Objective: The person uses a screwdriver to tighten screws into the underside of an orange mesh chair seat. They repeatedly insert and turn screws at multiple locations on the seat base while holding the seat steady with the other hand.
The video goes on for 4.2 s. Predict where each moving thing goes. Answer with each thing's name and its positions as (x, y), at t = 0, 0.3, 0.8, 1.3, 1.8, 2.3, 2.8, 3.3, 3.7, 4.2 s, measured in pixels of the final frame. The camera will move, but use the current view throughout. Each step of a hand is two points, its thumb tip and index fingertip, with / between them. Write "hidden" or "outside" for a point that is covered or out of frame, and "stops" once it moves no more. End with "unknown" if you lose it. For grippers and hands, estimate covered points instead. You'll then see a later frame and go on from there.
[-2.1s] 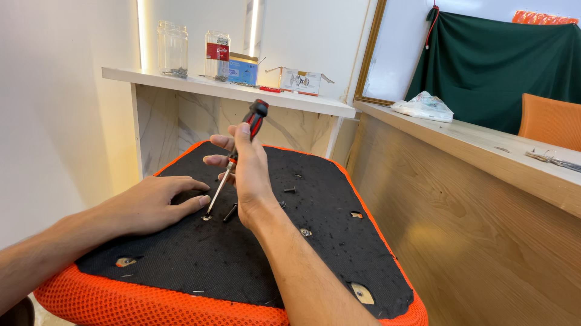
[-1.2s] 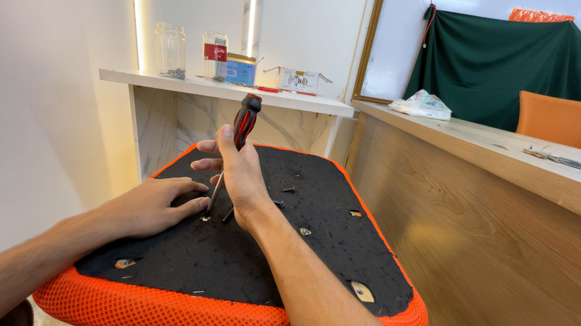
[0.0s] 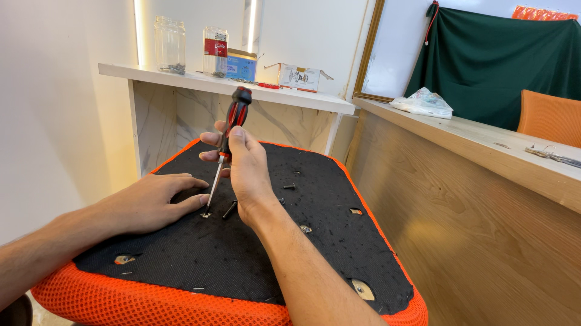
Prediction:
red and black screwdriver: (226, 147) (237, 152) (237, 154) (241, 156) (239, 154) (238, 153) (240, 155) (237, 153) (237, 153) (233, 149)
right hand: (237, 120)/(217, 125) (230, 126)/(224, 134) (229, 129)/(223, 134) (243, 124)/(232, 133) (234, 130)/(230, 133) (240, 128)/(230, 133) (240, 128)/(235, 131) (236, 125)/(227, 132) (233, 126)/(222, 133) (228, 127)/(232, 132)

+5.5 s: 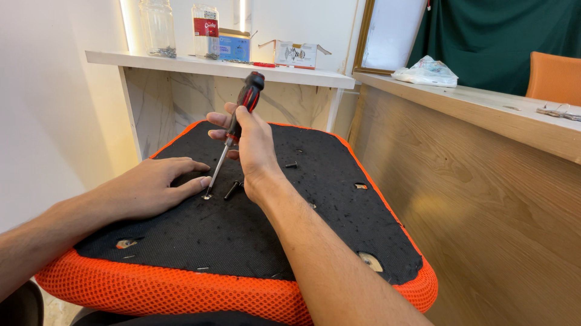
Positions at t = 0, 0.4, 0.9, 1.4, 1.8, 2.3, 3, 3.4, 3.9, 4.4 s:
red and black screwdriver: (232, 134) (240, 134) (231, 132) (239, 133) (233, 131) (226, 130) (273, 124) (300, 135) (316, 161) (389, 168)
left hand: (210, 182)/(208, 169) (212, 182)/(209, 169) (213, 184)/(212, 169) (215, 178)/(214, 162) (216, 178)/(220, 163) (216, 179)/(214, 163) (234, 196)/(241, 179) (241, 197)/(240, 178) (237, 198)/(233, 175) (231, 194)/(244, 173)
right hand: (240, 106)/(226, 105) (244, 106)/(233, 115) (236, 107)/(220, 113) (241, 105)/(230, 112) (226, 107)/(222, 116) (239, 106)/(219, 105) (295, 99)/(280, 97) (316, 110)/(301, 111) (338, 142)/(318, 141) (402, 153)/(395, 154)

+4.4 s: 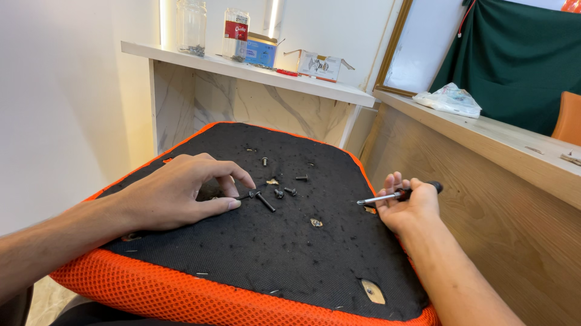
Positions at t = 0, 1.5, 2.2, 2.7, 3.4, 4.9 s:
red and black screwdriver: (400, 195) (383, 213) (378, 212) (376, 205) (376, 205) (377, 198)
long black bolt: (246, 196) (344, 199) (346, 198) (350, 201) (342, 194) (308, 237)
left hand: (237, 206)/(252, 186) (348, 194)/(348, 186) (347, 200)/(344, 194) (349, 205)/(353, 198) (344, 183)/(343, 181) (315, 233)/(321, 222)
right hand: (415, 181)/(408, 182) (396, 194)/(389, 199) (390, 192)/(381, 197) (404, 185)/(382, 188) (407, 187)/(383, 189) (384, 182)/(374, 188)

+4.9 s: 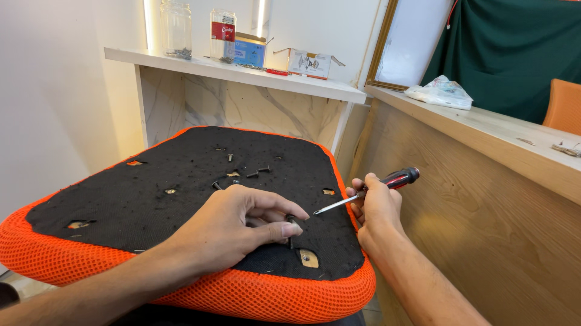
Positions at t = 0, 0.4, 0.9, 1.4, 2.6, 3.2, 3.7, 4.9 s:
red and black screwdriver: (365, 192) (366, 187) (364, 183) (366, 145) (353, 146) (349, 142) (346, 136) (295, 138)
long black bolt: (290, 233) (312, 237) (315, 236) (315, 237) (306, 233) (306, 235) (310, 237) (307, 244)
left hand: (296, 228)/(304, 217) (310, 242)/(319, 233) (315, 242)/(322, 230) (312, 243)/(312, 236) (309, 237)/(324, 225) (311, 242)/(322, 232) (315, 244)/(320, 236) (306, 230)/(305, 236)
right hand: (372, 176)/(361, 183) (372, 170)/(364, 174) (379, 161)/(372, 168) (390, 104)/(367, 103) (349, 116)/(346, 111) (346, 113)/(344, 98) (349, 110)/(336, 97) (302, 99)/(271, 110)

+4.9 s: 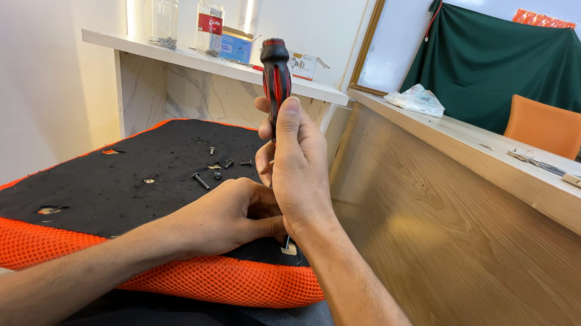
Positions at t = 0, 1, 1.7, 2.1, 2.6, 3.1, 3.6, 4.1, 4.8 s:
red and black screwdriver: (281, 136) (289, 134) (299, 135) (304, 136) (300, 134) (301, 135) (299, 133) (290, 133) (296, 133)
left hand: (288, 226)/(285, 232) (289, 242)/(282, 240) (292, 241)/(279, 241) (288, 240)/(291, 236) (287, 241)/(290, 238) (286, 243)/(294, 234) (291, 241)/(293, 238) (288, 223)/(271, 240) (287, 231)/(283, 232)
right hand: (290, 98)/(258, 107) (289, 103)/(279, 111) (318, 98)/(274, 100) (332, 95)/(280, 101) (327, 100)/(275, 101) (319, 101)/(283, 110) (301, 108)/(285, 120) (291, 98)/(274, 112) (317, 101)/(275, 107)

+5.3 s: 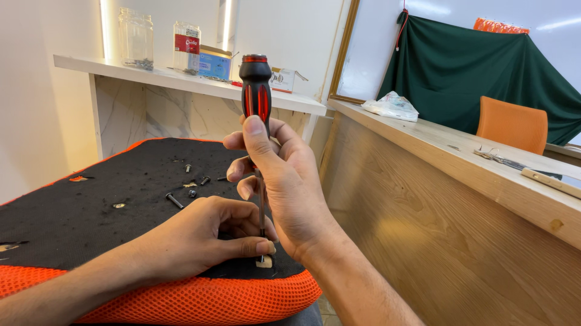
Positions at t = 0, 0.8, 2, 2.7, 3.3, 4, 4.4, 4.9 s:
red and black screwdriver: (259, 148) (272, 151) (260, 154) (271, 155) (269, 153) (270, 155) (263, 154) (263, 152)
left hand: (269, 249)/(260, 249) (268, 261)/(259, 252) (267, 252)/(263, 245) (268, 244)/(263, 241) (261, 254)/(268, 224) (267, 255)/(260, 241) (266, 256)/(258, 243) (265, 257)/(252, 253)
right hand: (261, 125)/(247, 132) (281, 124)/(262, 130) (270, 125)/(238, 130) (289, 118)/(250, 123) (266, 124)/(258, 135) (283, 121)/(250, 130) (268, 120)/(242, 128) (255, 122)/(249, 131)

